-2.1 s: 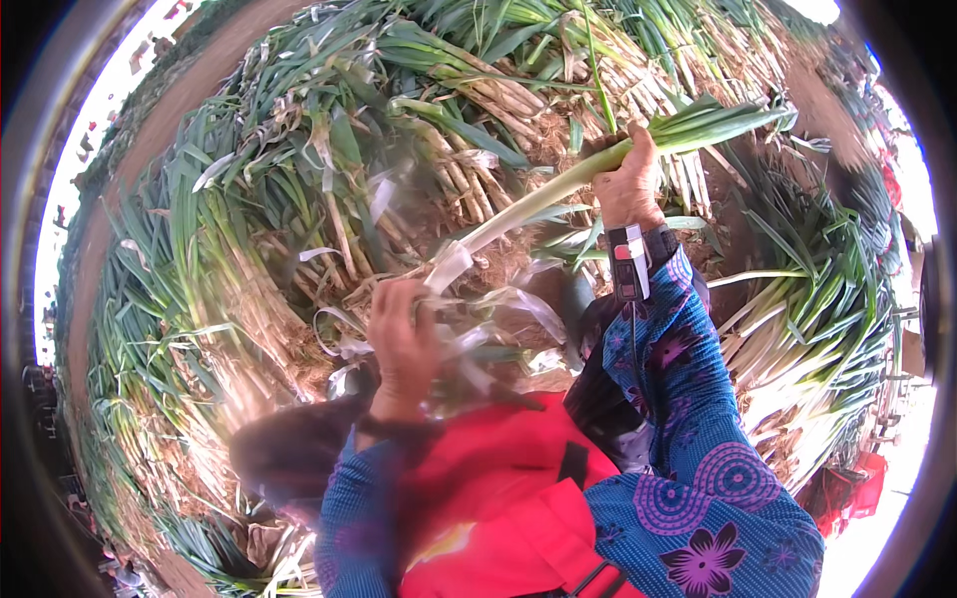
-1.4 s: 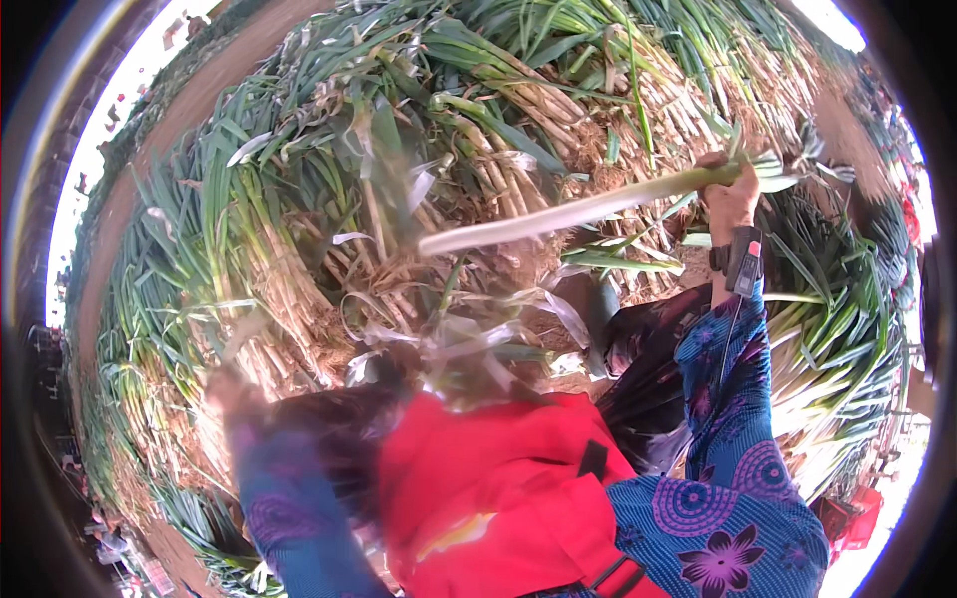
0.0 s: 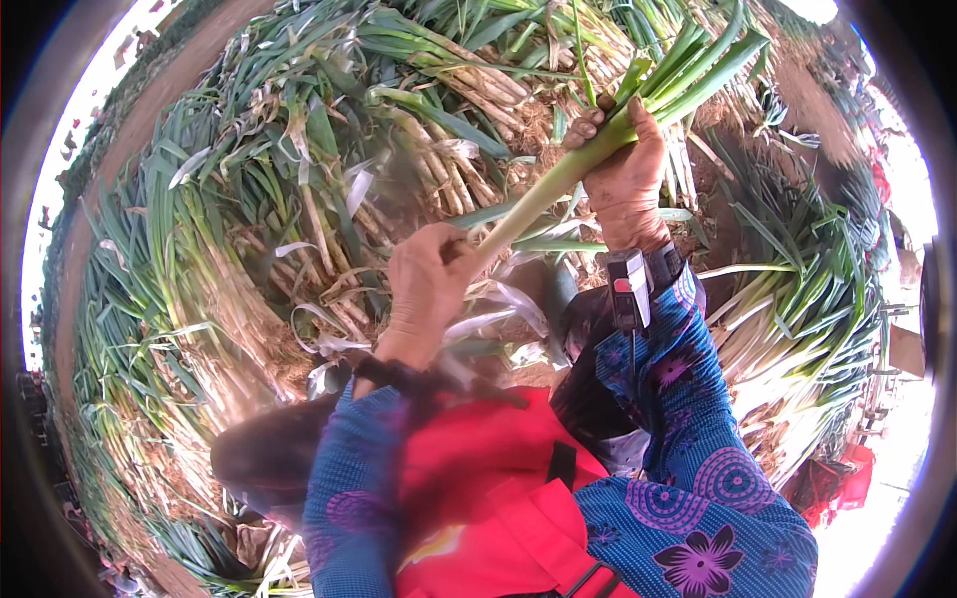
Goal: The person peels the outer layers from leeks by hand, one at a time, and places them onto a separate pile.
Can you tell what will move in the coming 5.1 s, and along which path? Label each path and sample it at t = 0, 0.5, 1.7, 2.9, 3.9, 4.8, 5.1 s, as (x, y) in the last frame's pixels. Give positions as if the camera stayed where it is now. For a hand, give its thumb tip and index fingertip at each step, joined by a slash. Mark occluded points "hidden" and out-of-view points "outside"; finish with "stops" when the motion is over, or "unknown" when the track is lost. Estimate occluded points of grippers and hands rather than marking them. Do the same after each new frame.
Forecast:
leek with long white stalk: (568, 172) (523, 197) (513, 189) (515, 199) (539, 187) (231, 152) (396, 165)
left hand: (457, 249)/(458, 248) (295, 288)/(304, 286) (486, 238)/(473, 230) (428, 306)/(415, 282) (200, 364)/(200, 356) (351, 346)/(351, 340) (354, 354)/(355, 345)
right hand: (636, 100)/(605, 103) (638, 96)/(609, 101) (575, 118)/(556, 131) (584, 116)/(550, 125) (600, 119)/(572, 128) (345, 128)/(369, 106) (504, 153)/(502, 122)

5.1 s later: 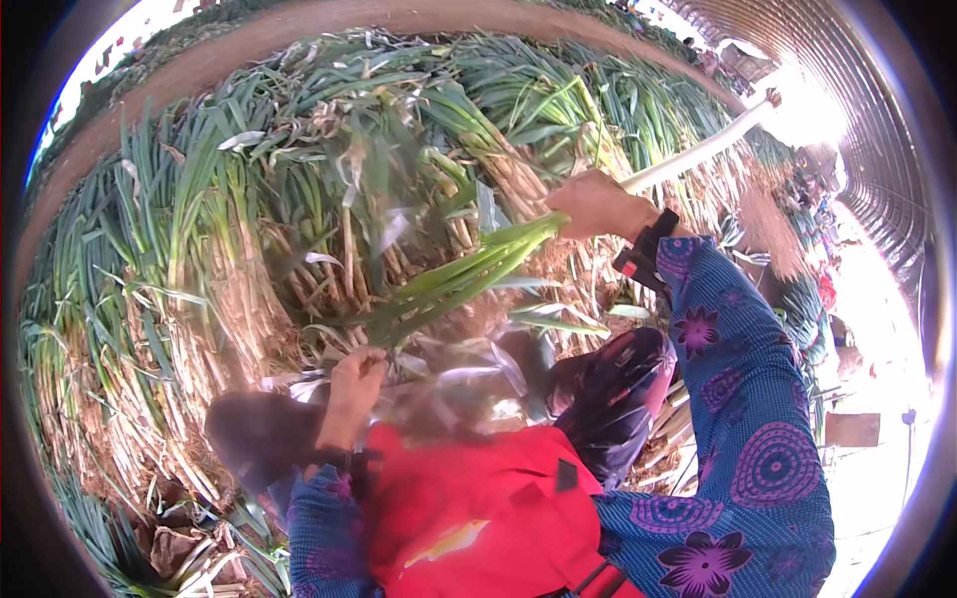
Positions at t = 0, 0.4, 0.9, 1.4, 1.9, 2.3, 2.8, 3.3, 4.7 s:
leek with long white stalk: (576, 214) (605, 272) (638, 298) (741, 326) (818, 403) (779, 381) hidden hidden hidden
left hand: (384, 364)/(384, 357) (460, 289)/(492, 255) (434, 288)/(440, 281) (347, 339)/(346, 316) (390, 351)/(386, 328) (455, 367)/(450, 350) (431, 386)/(423, 377) (333, 254)/(337, 252) (396, 308)/(400, 295)
right hand: (561, 233)/(561, 212) (590, 277)/(591, 266) (625, 313)/(630, 303) (684, 332)/(682, 323) (776, 356)/(777, 361) (642, 231)/(633, 223) (554, 246)/(548, 253) (532, 261)/(531, 266) (516, 222)/(530, 188)

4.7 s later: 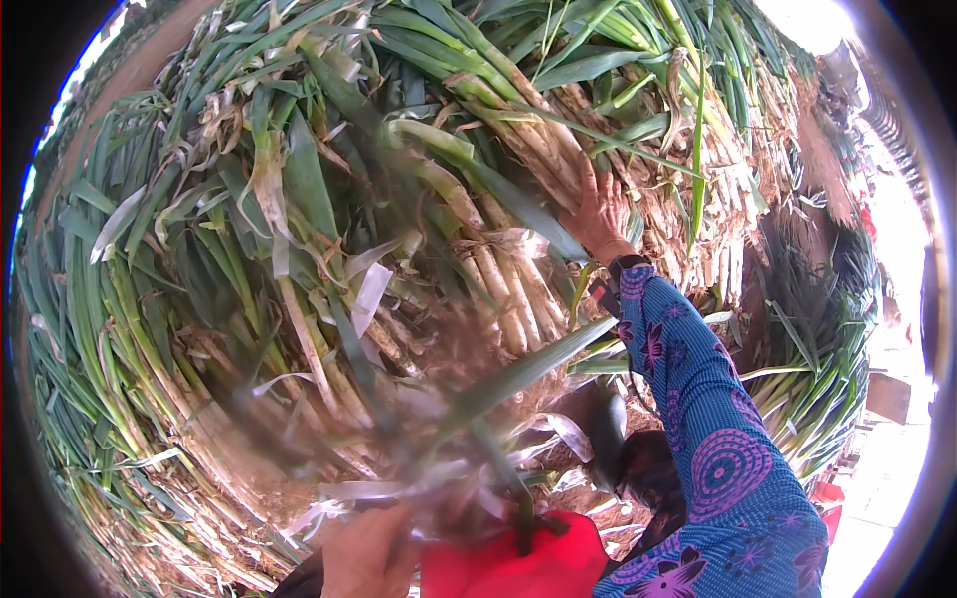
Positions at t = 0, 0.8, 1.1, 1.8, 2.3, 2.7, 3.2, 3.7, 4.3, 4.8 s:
leek with a drooping leaf: hidden hidden hidden (514, 375) (632, 546) (721, 594) (454, 584) (439, 530) (386, 584) (519, 501)
small bunch of unpeeled leeks: (516, 112) (418, 206) (458, 288) (458, 357) stops
left hand: (413, 541)/(410, 510) (414, 595)/(407, 567) outside/(401, 577) (399, 573)/(390, 548) (584, 488)/(594, 475) (699, 593)/(717, 551) outside/(368, 555) (397, 494)/(376, 467) outside (434, 506)/(433, 480)
right hand: (568, 214)/(587, 157) (439, 329)/(470, 277) (488, 412)/(516, 367) (555, 493)/(540, 478) outside outside (583, 593)/(551, 592) outside/(547, 591) (560, 511)/(541, 533) (602, 577)/(572, 587)

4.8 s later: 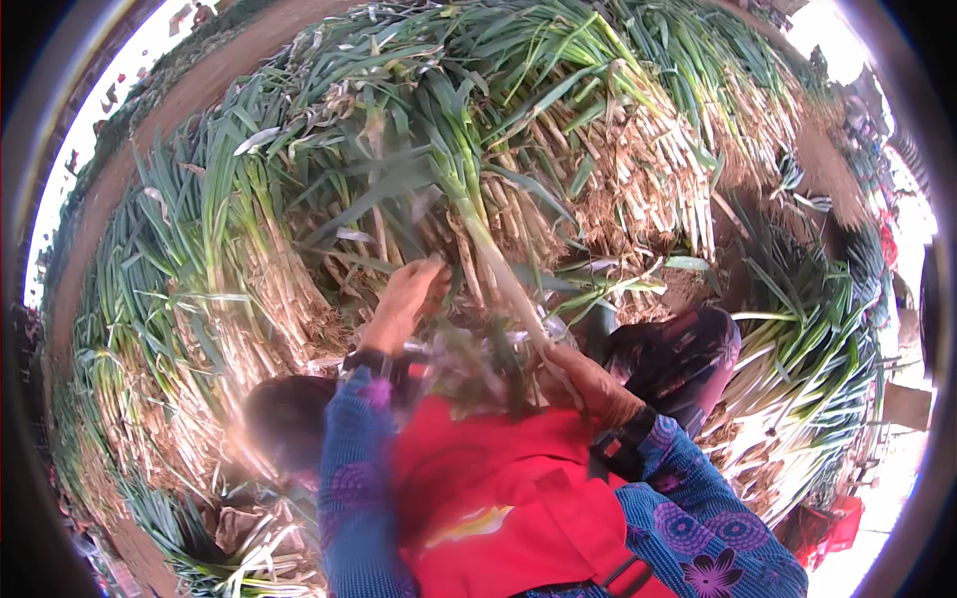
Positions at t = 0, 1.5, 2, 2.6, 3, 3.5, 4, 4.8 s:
leek with a drooping leaf: (474, 224) (556, 233) (554, 236) (554, 247) (547, 255) (562, 255) (658, 218) (668, 240)
left hand: (431, 268)/(434, 271) (547, 240)/(547, 245) (547, 246)/(542, 238) (536, 256)/(551, 257) (535, 293)/(544, 275) (547, 331)/(553, 332) (447, 383)/(434, 380) (434, 311)/(426, 304)
right hand: (546, 344)/(526, 373) (565, 211)/(548, 210) (553, 226)/(546, 218) (570, 214)/(554, 215) (563, 217)/(542, 211) (592, 198)/(562, 190) (711, 167)/(689, 157) (702, 201)/(691, 192)

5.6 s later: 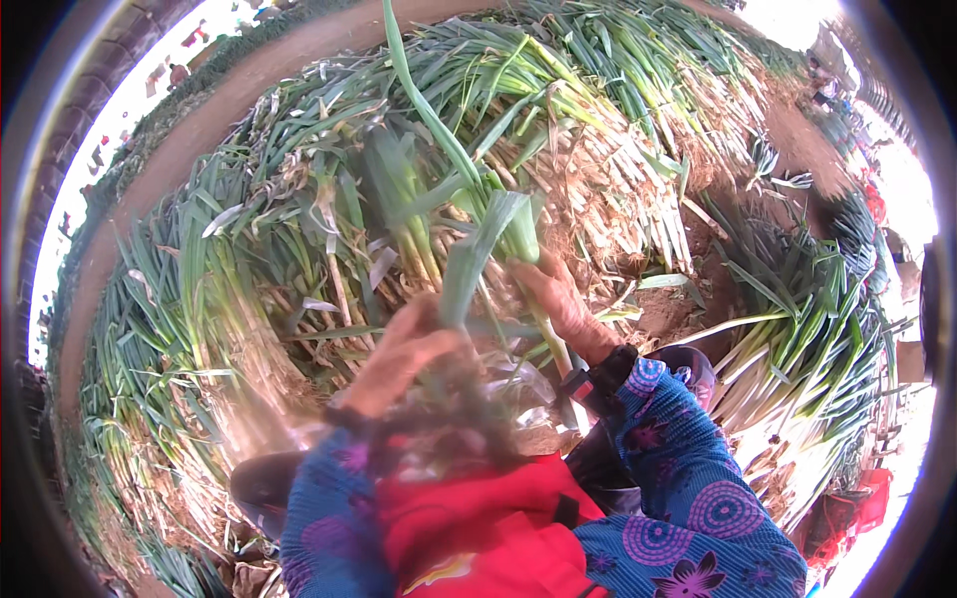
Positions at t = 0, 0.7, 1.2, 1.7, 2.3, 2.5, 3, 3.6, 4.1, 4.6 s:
leek with a drooping leaf: (526, 269) (446, 371) (362, 481) (360, 489) (385, 447) (354, 374) (497, 281) (715, 303) (834, 340) (812, 335)
left hand: (463, 338)/(465, 308) (260, 278)/(274, 262) (285, 417)/(289, 404) (355, 448)/(357, 443) (214, 419)/(212, 404) (146, 377)/(148, 355) (153, 313)/(154, 263) outside (532, 187)/(573, 144) (315, 355)/(318, 330)
right hand: (513, 262)/(510, 270) (455, 384)/(444, 370) (430, 480)/(408, 459) (443, 479)/(424, 459) (467, 446)/(466, 432) (480, 368)/(491, 354) (676, 291)/(687, 280) (671, 420)/(679, 417) (767, 403)/(756, 407) (660, 304)/(655, 296)

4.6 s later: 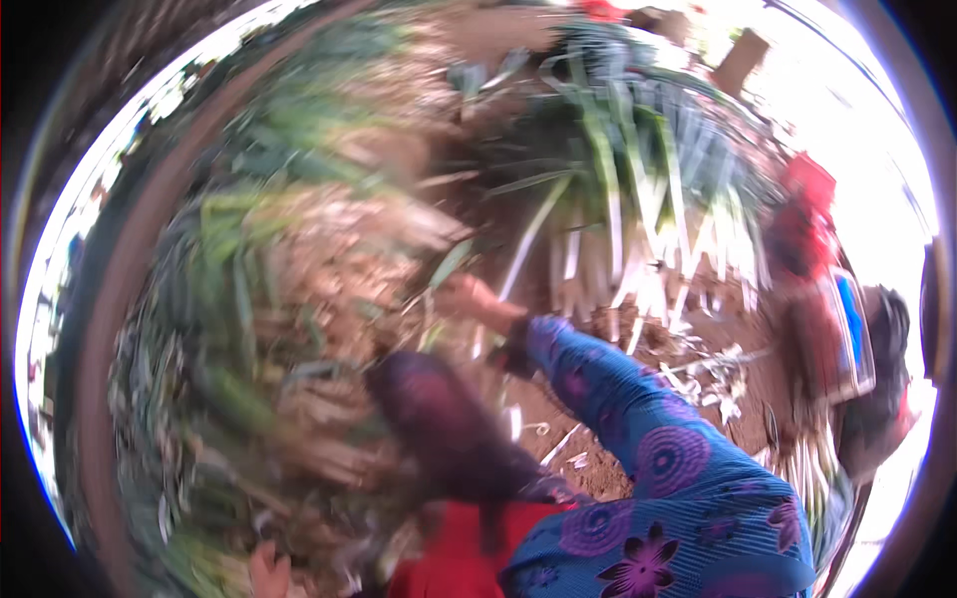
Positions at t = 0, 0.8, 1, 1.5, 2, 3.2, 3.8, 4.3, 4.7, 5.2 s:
leek with broad upright leaves: hidden (242, 470) (242, 470) (226, 463) (212, 524) (196, 572) (222, 596) outside outside outside
left hand: (282, 544)/(271, 526) (256, 524)/(256, 517) (261, 520)/(259, 512) (266, 518)/(265, 512) (299, 465)/(314, 459) (189, 510)/(178, 492) (227, 531)/(213, 519) (234, 553)/(217, 532) (244, 567)/(229, 535) (215, 578)/(204, 558)
right hand: (451, 293)/(445, 289) (352, 434)/(361, 427) (379, 423)/(380, 406) (318, 433)/(321, 450) (373, 472)/(382, 481) (217, 504)/(223, 495) (254, 526)/(261, 522) (267, 539)/(277, 544) (275, 543)/(287, 552) (410, 503)/(420, 491)

